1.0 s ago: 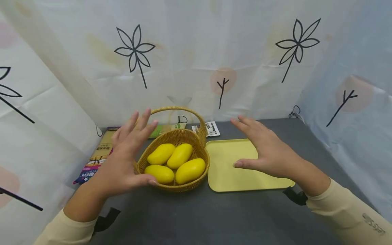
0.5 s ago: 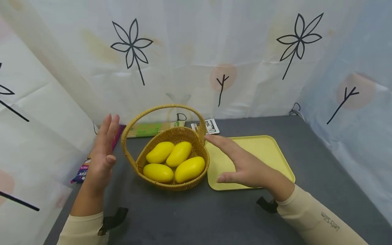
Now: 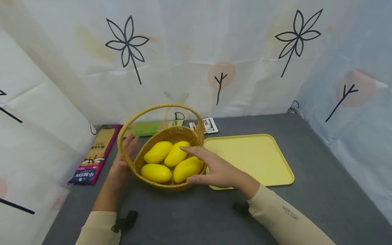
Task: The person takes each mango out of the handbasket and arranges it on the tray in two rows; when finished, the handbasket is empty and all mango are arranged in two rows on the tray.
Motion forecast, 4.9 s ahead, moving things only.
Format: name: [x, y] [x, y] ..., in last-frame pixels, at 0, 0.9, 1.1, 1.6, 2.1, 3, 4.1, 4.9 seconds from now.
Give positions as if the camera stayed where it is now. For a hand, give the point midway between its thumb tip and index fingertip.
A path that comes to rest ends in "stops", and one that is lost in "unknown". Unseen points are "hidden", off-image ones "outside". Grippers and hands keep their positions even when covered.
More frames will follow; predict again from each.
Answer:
yellow mango: [187, 169] [181, 174] [180, 173] [178, 166] [186, 155] [219, 140] [229, 143] [228, 143]
left hand: [126, 145] [144, 158] stops
right hand: [183, 163] [176, 174] [176, 173] [174, 167] [184, 157] [218, 139] [227, 140] [227, 141]

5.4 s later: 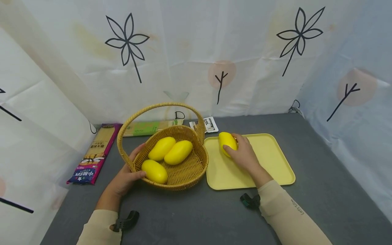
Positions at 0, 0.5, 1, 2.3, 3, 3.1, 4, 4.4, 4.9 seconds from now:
right hand: [228, 140] [227, 140] [227, 140] [222, 130] [188, 159] [183, 163] [158, 157] [153, 162] [153, 168]

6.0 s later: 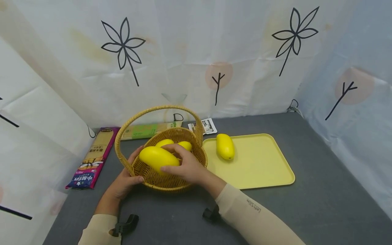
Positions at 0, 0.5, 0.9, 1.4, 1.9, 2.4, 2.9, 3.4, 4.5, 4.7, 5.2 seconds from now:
yellow mango: [159, 159] [165, 156] [177, 159] [195, 157] [216, 149] [233, 139] [243, 136] [245, 141] stops
right hand: [160, 158] [167, 157] [179, 159] [198, 157] [219, 150] [237, 139] [247, 136] [249, 138] stops

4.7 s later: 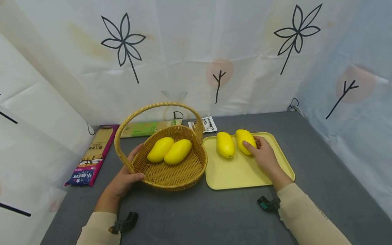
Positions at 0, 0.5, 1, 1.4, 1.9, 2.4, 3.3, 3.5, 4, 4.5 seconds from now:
right hand: [249, 139] [250, 138] [253, 134] [261, 127] [247, 130] [228, 141] [191, 150] [181, 149] [167, 149] [164, 160]

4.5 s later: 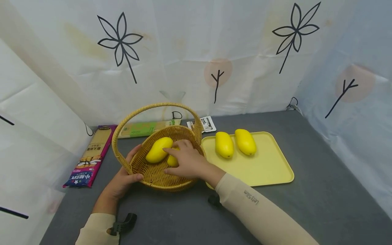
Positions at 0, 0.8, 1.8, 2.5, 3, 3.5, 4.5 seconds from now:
yellow mango: [174, 158] [176, 155] [172, 146] [180, 151] [194, 158] [208, 164] [221, 170]
right hand: [162, 161] [176, 156] [172, 146] [181, 152] [196, 159] [211, 164] [223, 169]

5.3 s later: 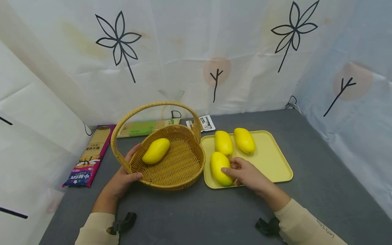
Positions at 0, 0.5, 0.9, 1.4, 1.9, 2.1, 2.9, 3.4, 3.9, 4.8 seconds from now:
right hand: [224, 168] [224, 168] [225, 164] [233, 154] [234, 149] [233, 150] [208, 157] [174, 166] [154, 162] [149, 165]

